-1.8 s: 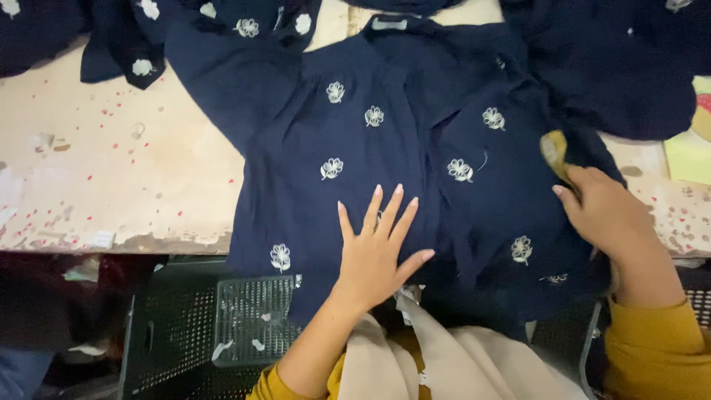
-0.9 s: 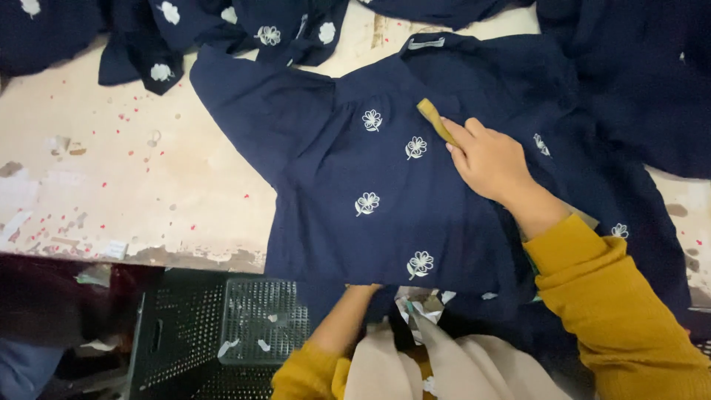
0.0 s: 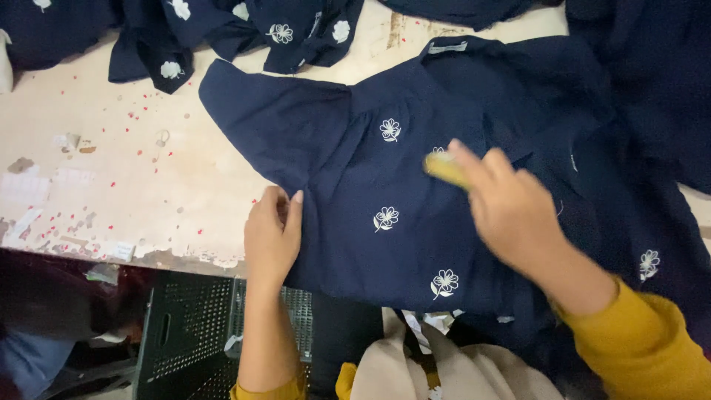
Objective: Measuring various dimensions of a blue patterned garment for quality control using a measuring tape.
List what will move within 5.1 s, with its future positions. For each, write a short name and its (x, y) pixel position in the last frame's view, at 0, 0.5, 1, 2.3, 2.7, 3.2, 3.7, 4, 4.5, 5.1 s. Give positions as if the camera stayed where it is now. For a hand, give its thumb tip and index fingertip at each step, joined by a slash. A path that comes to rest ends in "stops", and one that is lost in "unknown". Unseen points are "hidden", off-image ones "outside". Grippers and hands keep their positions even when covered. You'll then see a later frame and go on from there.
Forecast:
navy garment with white embroidered flowers: (483, 189) (477, 187) (483, 185) (494, 190) (497, 199) (497, 199) (497, 199) (497, 199) (493, 196) (488, 183)
multicolored measuring tape: (453, 172) (451, 190) (454, 208) (519, 160) (520, 181) (550, 209) outside (436, 350) (507, 238) (507, 233)
left hand: (298, 194)/(292, 205) (285, 216)/(262, 195) (285, 242)/(269, 215) (287, 197)/(255, 185) (448, 258)/(452, 242) (533, 353)/(530, 345) outside (439, 361)/(419, 360) (276, 203)/(286, 220) (293, 181)/(259, 181)
right hand: (474, 189)/(453, 148) (468, 212)/(458, 179) (481, 233)/(466, 190) (508, 127)/(490, 106) (521, 157)/(485, 125) (578, 168)/(562, 121) unknown

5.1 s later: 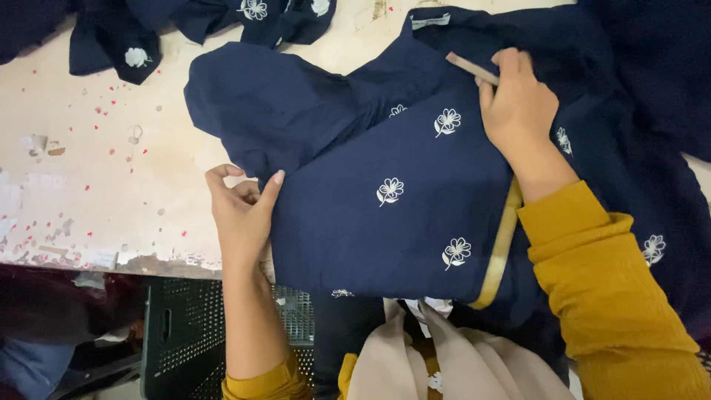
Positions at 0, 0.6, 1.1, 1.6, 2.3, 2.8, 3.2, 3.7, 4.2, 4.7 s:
navy garment with white embroidered flowers: (489, 164) (493, 174) (492, 177) (492, 179) (502, 173) (502, 177) (500, 173) (494, 177) (496, 180) (479, 164)
multicolored measuring tape: (509, 217) (468, 216) (466, 215) (467, 215) (488, 202) (498, 220) (488, 214) (483, 199) (478, 200) (478, 233)
left hand: (276, 173)/(238, 176) (245, 223)/(235, 237) (299, 290)/(311, 272) (314, 311)/(322, 299) (291, 299)/(301, 310) (282, 295)/(263, 323) (255, 258)/(266, 256) (286, 193)/(258, 204) (275, 204)/(244, 199) (255, 204)/(263, 201)
right hand: (485, 76)/(497, 60) (480, 215)/(471, 173) (481, 214)/(471, 174) (484, 220)/(471, 177) (504, 209)/(487, 168) (513, 232)/(500, 187) (504, 222)/(496, 180) (501, 210)/(487, 168) (489, 211)/(480, 166) (408, 156)/(388, 133)

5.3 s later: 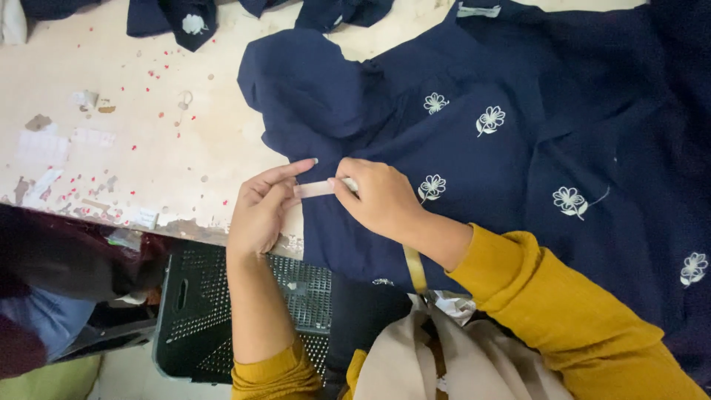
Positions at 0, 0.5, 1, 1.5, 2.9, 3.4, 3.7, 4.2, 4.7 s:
navy garment with white embroidered flowers: (528, 172) (530, 176) (539, 177) (544, 174) (543, 170) (524, 160) (541, 172) stops
multicolored measuring tape: (378, 211) (391, 208) (525, 194) (540, 188) (480, 146) (478, 130) (499, 165) (502, 199) (521, 181)
left hand: (293, 189)/(307, 166) (308, 189)/(311, 167) (309, 182)/(309, 161) (313, 181)/(313, 158) (319, 172)/(320, 144) (345, 81)/(339, 49) (388, 165)/(380, 138) (282, 179)/(279, 176) (308, 167)/(303, 174)
right hand: (335, 178)/(342, 185) (352, 180)/(364, 189) (555, 192)/(563, 199) (579, 193)/(574, 193) (531, 107)/(536, 104) (530, 102)/(525, 81) (529, 160)/(516, 119) (524, 226)/(522, 170) (557, 186)/(549, 170)

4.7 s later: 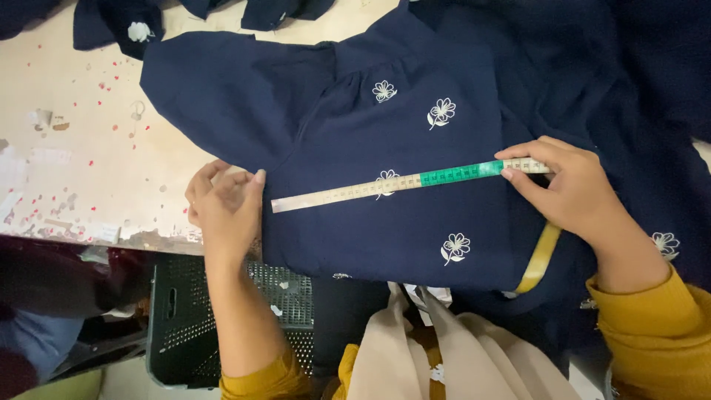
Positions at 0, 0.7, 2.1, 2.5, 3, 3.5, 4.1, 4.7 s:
multicolored measuring tape: (472, 172) (476, 170) (475, 176) (478, 177) (476, 177) (473, 178) (479, 180) (481, 184)
left hand: (258, 176)/(257, 182) (281, 210)/(233, 171) (268, 185)/(222, 166) stops
right hand: (507, 174)/(498, 159) (506, 173)/(498, 159) (514, 179)/(512, 170) (515, 178)/(511, 175) (516, 180)/(513, 174) (513, 182)/(510, 177) (515, 182)/(516, 180) (522, 188)/(502, 179)

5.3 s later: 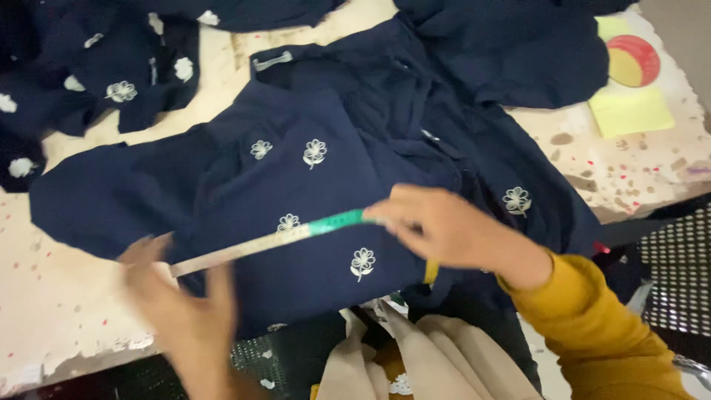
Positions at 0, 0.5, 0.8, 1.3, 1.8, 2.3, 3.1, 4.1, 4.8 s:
navy garment with white embroidered flowers: (372, 183) (372, 183) (372, 183) (325, 197) (306, 188) (303, 189) (306, 195) stops
multicolored measuring tape: (355, 217) (531, 272) (508, 246) (487, 200) (467, 128) (493, 138) (536, 281) (529, 160) (525, 178)
left hand: (223, 266)/(180, 245) (455, 309)/(437, 315) (426, 230)/(417, 200) (279, 153)/(274, 150) (306, 93)/(293, 82) (293, 114)/(264, 96) (363, 320)/(359, 333) (322, 266)/(306, 232) (355, 278)/(333, 217)
right hand: (392, 225)/(364, 219) (594, 297)/(575, 236) (563, 241)/(526, 218) (494, 174)/(463, 181) (429, 60)/(414, 52) (493, 72)/(485, 75) (566, 271)/(567, 260) (503, 87)/(488, 77) (495, 98)/(503, 114)

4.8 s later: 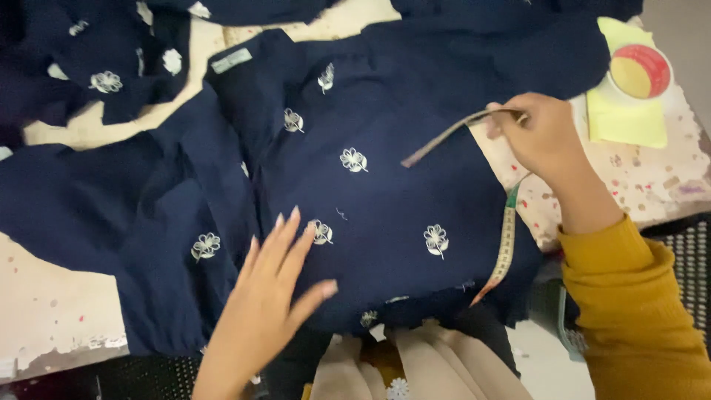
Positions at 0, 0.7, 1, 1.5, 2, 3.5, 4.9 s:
multicolored measuring tape: (513, 191) (490, 178) (498, 185) (483, 163) (400, 190) (439, 129) (439, 130)
left hand: (334, 288)/(315, 225) (334, 184)/(298, 145) (360, 232)/(335, 181) (266, 194)/(260, 181) (258, 187)/(254, 181) (271, 199)/(247, 168) (273, 196)/(247, 170)
right hand: (487, 109)/(494, 125) (451, 112)/(463, 103) (458, 122)/(464, 119) (445, 121)/(426, 122) (350, 170)/(347, 175) (467, 119)/(451, 114) (466, 118)/(468, 109)

